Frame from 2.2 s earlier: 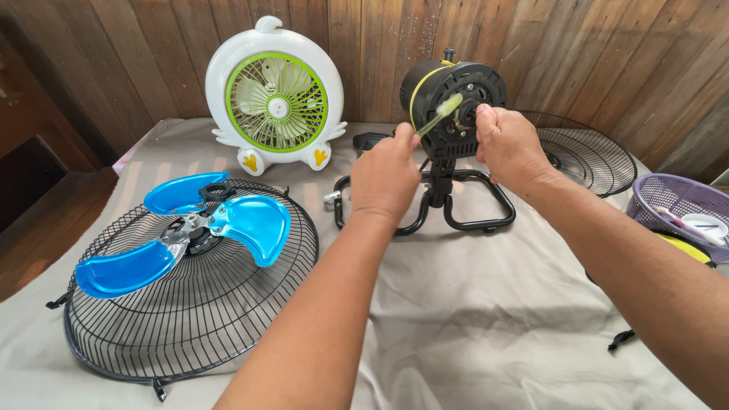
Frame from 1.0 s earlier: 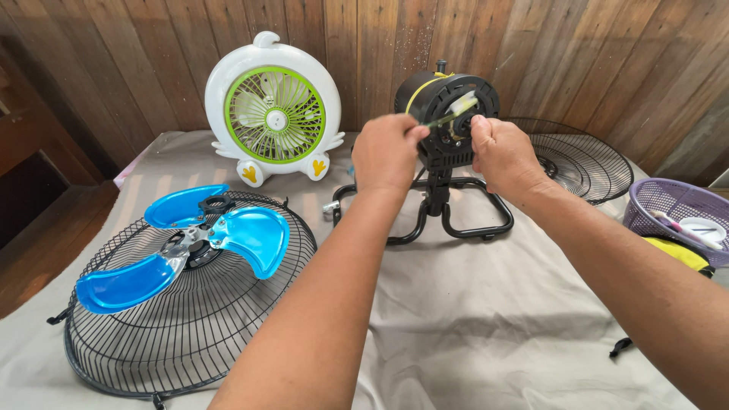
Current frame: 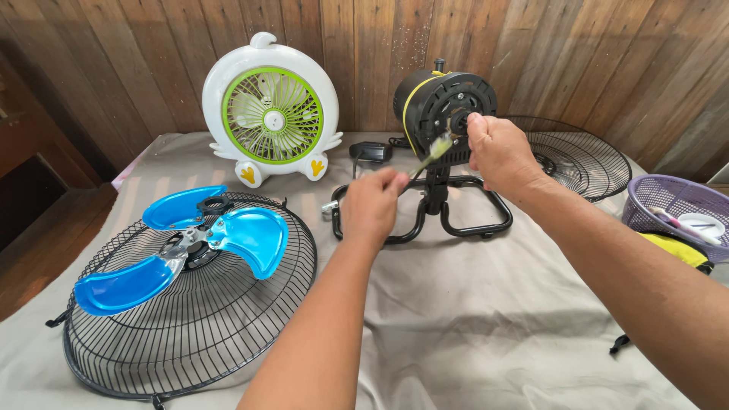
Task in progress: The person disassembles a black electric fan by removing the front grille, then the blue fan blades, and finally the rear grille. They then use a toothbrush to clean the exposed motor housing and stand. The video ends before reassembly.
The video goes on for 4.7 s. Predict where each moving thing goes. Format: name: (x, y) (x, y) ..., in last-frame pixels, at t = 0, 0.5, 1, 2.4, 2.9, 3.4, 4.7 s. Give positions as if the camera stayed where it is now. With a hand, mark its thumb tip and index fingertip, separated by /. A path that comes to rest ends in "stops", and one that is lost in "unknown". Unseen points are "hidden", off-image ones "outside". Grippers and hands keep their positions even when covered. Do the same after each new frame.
green and blue toothbrush: (419, 170) (419, 113) (411, 146) (468, 153) (466, 202) (485, 190) (552, 120)
left hand: (404, 176)/(397, 185) (402, 135)/(391, 146) (395, 163)/(386, 173) (445, 154)/(431, 154) (479, 114)/(442, 65) (479, 124)/(410, 78) (480, 116)/(447, 142)
right hand: (473, 116)/(472, 149) (473, 113)/(472, 148) (475, 113)/(473, 148) (450, 183)/(443, 179) (461, 203)/(461, 208) (473, 196)/(472, 201) (535, 126)/(525, 137)

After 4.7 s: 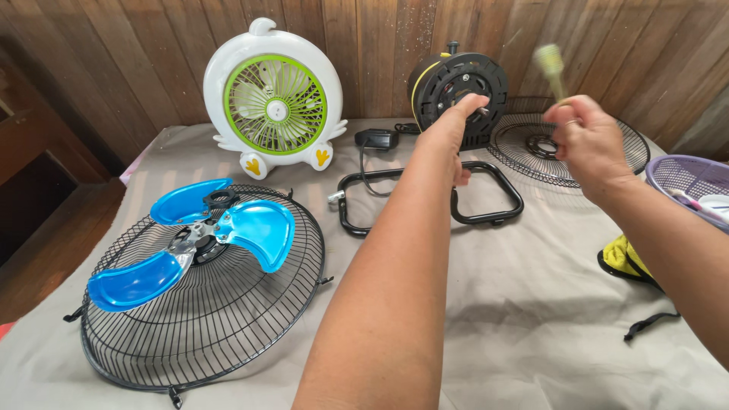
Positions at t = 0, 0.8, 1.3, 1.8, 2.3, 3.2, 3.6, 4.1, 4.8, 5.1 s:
green and blue toothbrush: (562, 102) (519, 85) (548, 59) (494, 95) (543, 48) (503, 83) (528, 93) (524, 104) (507, 134) (523, 113)
left hand: (485, 100)/(452, 128) (479, 103)/(441, 123) (477, 102)/(433, 119) (478, 103)/(423, 123) (474, 101)/(419, 105) (476, 102)/(417, 110) stops
right hand: (543, 110)/(532, 121) (532, 87)/(525, 96) (531, 76)/(533, 82) (515, 95)/(521, 92) (528, 68)/(532, 74) (512, 88)/(520, 84) (536, 99)/(541, 100) (535, 116)/(535, 127) (508, 118)/(509, 139) (528, 116)/(517, 139)

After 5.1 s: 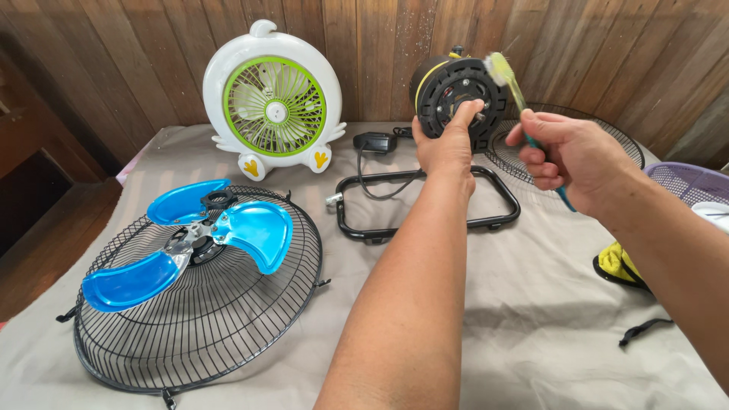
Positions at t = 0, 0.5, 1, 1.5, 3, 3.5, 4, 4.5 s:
green and blue toothbrush: (526, 120) (525, 118) (511, 143) (525, 123) (504, 150) (510, 140) (526, 118) (530, 126)
left hand: (480, 106)/(420, 117) (481, 108)/(419, 118) (477, 107)/(421, 115) (481, 106)/(422, 116) (484, 104)/(428, 121) (486, 109)/(406, 112) (481, 108)/(420, 103) (480, 112)/(436, 99)
right hand: (531, 122)/(520, 146) (540, 124)/(537, 129) (514, 138)/(513, 152) (528, 126)/(521, 149) (514, 150)/(515, 169) (519, 160)/(507, 159) (530, 137)/(521, 140) (531, 144)/(522, 149)

